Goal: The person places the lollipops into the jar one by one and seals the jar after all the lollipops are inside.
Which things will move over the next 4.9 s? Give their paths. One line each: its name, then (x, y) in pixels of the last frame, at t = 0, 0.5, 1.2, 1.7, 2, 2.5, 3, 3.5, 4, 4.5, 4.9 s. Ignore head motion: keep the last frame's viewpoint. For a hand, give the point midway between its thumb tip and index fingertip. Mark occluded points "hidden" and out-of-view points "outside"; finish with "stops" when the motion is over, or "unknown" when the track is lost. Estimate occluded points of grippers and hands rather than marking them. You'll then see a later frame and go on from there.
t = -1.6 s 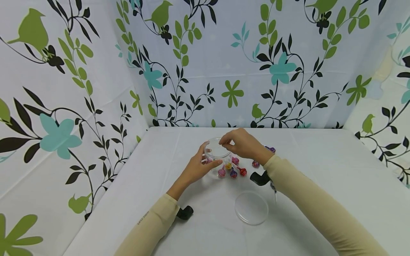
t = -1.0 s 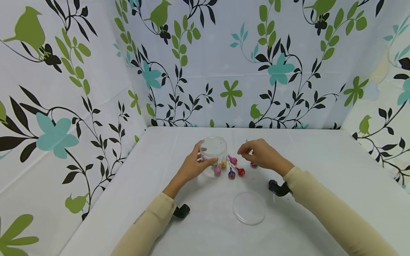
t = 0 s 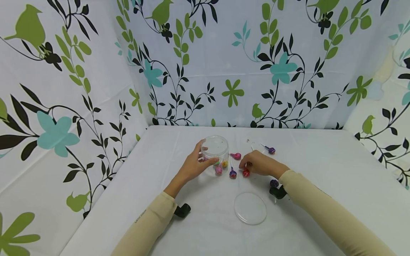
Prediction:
red lollipop: (246, 173) (244, 173) (246, 166) (247, 162) (248, 159) (247, 151) (241, 145) (235, 143) (227, 142) (219, 141) (215, 144)
right hand: (240, 168) (242, 171) (245, 166) (248, 163) (248, 161) (247, 153) (241, 148) (235, 146) (228, 144) (221, 143) (215, 145)

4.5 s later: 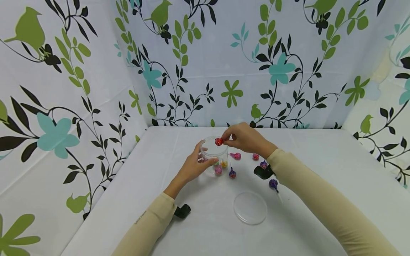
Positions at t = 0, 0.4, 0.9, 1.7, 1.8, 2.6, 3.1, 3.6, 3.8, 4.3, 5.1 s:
red lollipop: (218, 142) (215, 144) (211, 146) (210, 169) stops
right hand: (220, 143) (215, 145) (211, 146) (218, 143) (223, 143) (259, 149) (260, 156) (260, 161) stops

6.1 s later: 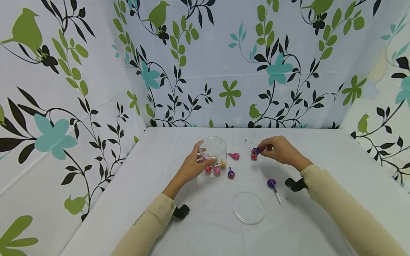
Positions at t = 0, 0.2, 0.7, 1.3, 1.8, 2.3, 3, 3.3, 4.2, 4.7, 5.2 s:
purple and red lollipop: (256, 151) (253, 149) (247, 142) (235, 139) (224, 140) (216, 140) hidden hidden hidden hidden hidden
right hand: (256, 152) (254, 149) (247, 144) (236, 141) (225, 141) (217, 142) (225, 140) (239, 140) (263, 146) (265, 151) (266, 156)

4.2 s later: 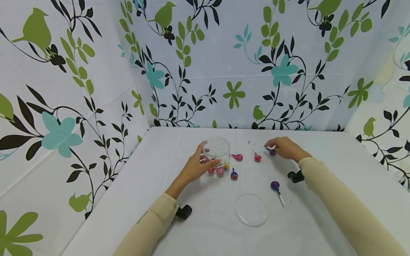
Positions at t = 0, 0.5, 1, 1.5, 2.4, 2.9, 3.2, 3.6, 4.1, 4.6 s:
purple lollipop: (272, 152) (274, 156) (270, 157) (268, 157) (265, 148) (260, 144) (256, 141) (246, 139) (233, 139) (224, 140)
right hand: (267, 147) (269, 153) (270, 158) (268, 159) (265, 151) (260, 147) (256, 144) (247, 142) (234, 142) (225, 142)

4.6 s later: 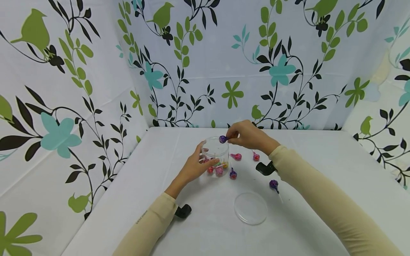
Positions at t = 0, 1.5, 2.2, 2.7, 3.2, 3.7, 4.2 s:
right hand: (224, 141) (235, 142) (251, 149) (254, 156) (256, 157) stops

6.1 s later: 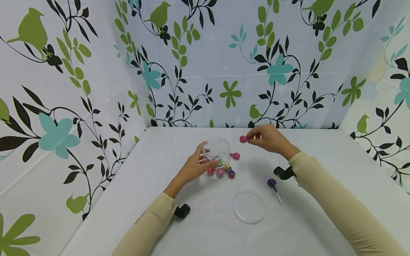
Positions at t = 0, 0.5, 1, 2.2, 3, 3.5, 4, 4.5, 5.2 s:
pink and red lollipop: (243, 139) (234, 139) (223, 142) hidden hidden hidden hidden hidden hidden
bright pink lollipop: (236, 156) (236, 156) (236, 156) (236, 156) (236, 156) (236, 155) (236, 155) (240, 155) (244, 146)
right hand: (244, 141) (235, 140) (224, 143) (221, 142) (234, 149) (233, 155) (232, 157) (236, 157) (241, 149)

